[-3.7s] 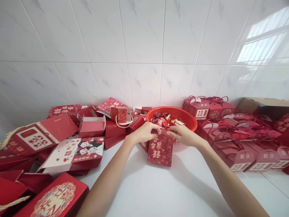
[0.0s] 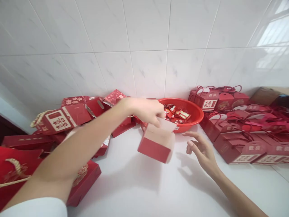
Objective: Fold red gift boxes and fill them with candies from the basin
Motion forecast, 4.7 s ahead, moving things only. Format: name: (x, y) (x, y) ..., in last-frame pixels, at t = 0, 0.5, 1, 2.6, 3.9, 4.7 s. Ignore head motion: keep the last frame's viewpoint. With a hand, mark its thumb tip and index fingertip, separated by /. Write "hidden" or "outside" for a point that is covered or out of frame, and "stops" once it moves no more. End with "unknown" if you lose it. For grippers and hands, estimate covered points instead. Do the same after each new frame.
red gift box with arched ends: (157, 142) (176, 143) (169, 147) (168, 144) stops
left hand: (161, 121)/(155, 116) (176, 126)/(176, 128) (165, 139)/(173, 133) (172, 126)/(172, 123) (178, 108)/(178, 103) (178, 107)/(178, 105)
right hand: (189, 140)/(185, 135) (189, 137)/(194, 140) (186, 143)/(179, 133) (175, 114)/(176, 115) (182, 105)/(183, 103) (184, 103)/(186, 101)

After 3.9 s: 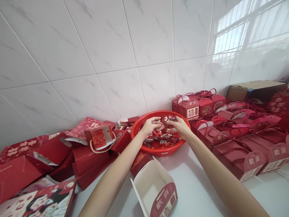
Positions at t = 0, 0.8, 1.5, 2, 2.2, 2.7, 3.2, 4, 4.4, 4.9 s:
red gift box with arched ends: (154, 190) (154, 190) (154, 190) (154, 190) (154, 190) (154, 190) (154, 190) (157, 203) (157, 202) (161, 202)
handful of red wrapped candies: (164, 123) (165, 122) (153, 123) (157, 144) (158, 153) (151, 175) (151, 187) hidden hidden hidden
left hand: (163, 125)/(162, 119) (163, 125)/(163, 122) (156, 130)/(153, 124) (146, 143)/(150, 140) (144, 154)/(149, 141) (150, 181)/(158, 154) (144, 179)/(151, 172) (152, 186)/(155, 175) (150, 186)/(156, 170) (158, 174)/(156, 174)
right hand: (166, 121)/(167, 119) (167, 120)/(169, 117) (157, 124)/(157, 120) (163, 147)/(163, 139) (165, 163)/(161, 158) (157, 179)/(151, 180) (155, 172)/(147, 173) (168, 199)/(170, 205) (168, 200)/(159, 186) (168, 185)/(167, 181)

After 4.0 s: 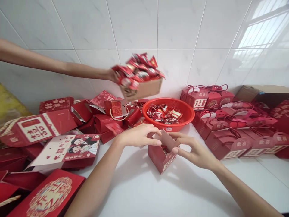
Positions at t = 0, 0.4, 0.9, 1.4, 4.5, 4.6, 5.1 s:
red gift box with rope handles: (40, 128) (40, 128) (40, 128) (40, 128) (153, 176) (160, 180) (171, 164)
left hand: (161, 143)/(162, 139) (158, 145)/(162, 137) (166, 136)/(163, 139) (169, 152)/(165, 149) (160, 143)/(159, 154) (170, 155)/(169, 165) (181, 150)/(182, 152)
right hand: (172, 149)/(172, 154) (171, 152)/(165, 144) (171, 146)/(170, 144) (162, 159)/(166, 141) (186, 137)/(182, 135) (186, 138)/(181, 134) (180, 143)/(173, 142)

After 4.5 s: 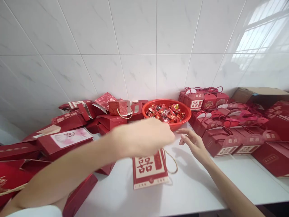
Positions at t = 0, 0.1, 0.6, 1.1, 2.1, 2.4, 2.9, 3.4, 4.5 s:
red gift box with rope handles: (150, 166) (157, 171) (168, 158) (171, 154) (171, 151) stops
left hand: (157, 137)/(155, 146) (165, 148)/(165, 157) (176, 145)/(177, 147) (184, 153)/(180, 154) (162, 125)/(162, 117) (162, 124)/(163, 119) (165, 124)/(162, 120) (164, 126)/(163, 125) (168, 104)/(168, 111)
right hand: (182, 134)/(178, 132) (181, 135)/(177, 132) (176, 139)/(170, 138) (174, 144)/(170, 140) (170, 109)/(172, 111) (171, 110)/(171, 111) (170, 112)/(170, 114) (167, 115)/(166, 116) (168, 116)/(165, 106)

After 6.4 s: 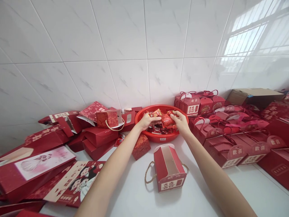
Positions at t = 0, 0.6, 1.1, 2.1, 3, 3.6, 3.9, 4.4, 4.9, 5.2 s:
handful of red and gold candy packets: (163, 119) (162, 120) (168, 116) (168, 116) (168, 115) (169, 115) (169, 115) stops
left hand: (163, 119)/(160, 117) (162, 115)/(161, 115) (159, 120)/(162, 112) (148, 130)/(151, 127) (157, 130)/(161, 125) (159, 121)/(159, 116) (155, 115)/(153, 108) (154, 115)/(153, 111) (156, 115)/(156, 115) (161, 119)/(164, 119)
right hand: (168, 113)/(170, 114) (164, 125)/(161, 121) (169, 113)/(174, 113) (165, 114)/(167, 113) (165, 115)/(168, 114) (168, 112)/(170, 112) (167, 113)/(170, 113) (167, 114)/(169, 113) stops

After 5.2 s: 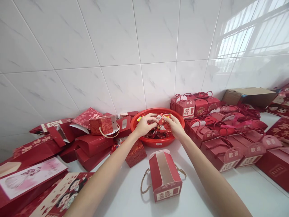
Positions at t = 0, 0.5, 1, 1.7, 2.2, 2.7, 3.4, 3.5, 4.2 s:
red gift box with rope handles: (165, 176) (165, 176) (165, 176) (165, 176) (165, 183) (164, 173) (165, 171) stops
handful of red and gold candy packets: (163, 121) (167, 117) (167, 118) (165, 120) (146, 174) (156, 157) (168, 152) (166, 157) (162, 169)
left hand: (156, 124)/(159, 124) (142, 118)/(145, 119) (137, 128)/(143, 127) (146, 128)/(150, 127) (163, 168)/(163, 160) (149, 182)/(159, 160) (149, 181)/(160, 145) (149, 181)/(160, 145) (150, 183)/(161, 148)
right hand: (163, 116)/(163, 117) (165, 116)/(167, 115) (164, 117)/(166, 116) (162, 118)/(164, 115) (153, 183)/(146, 168) (153, 154)/(151, 148) (165, 148)/(161, 149) (162, 153)/(158, 154) (174, 168)/(167, 149)

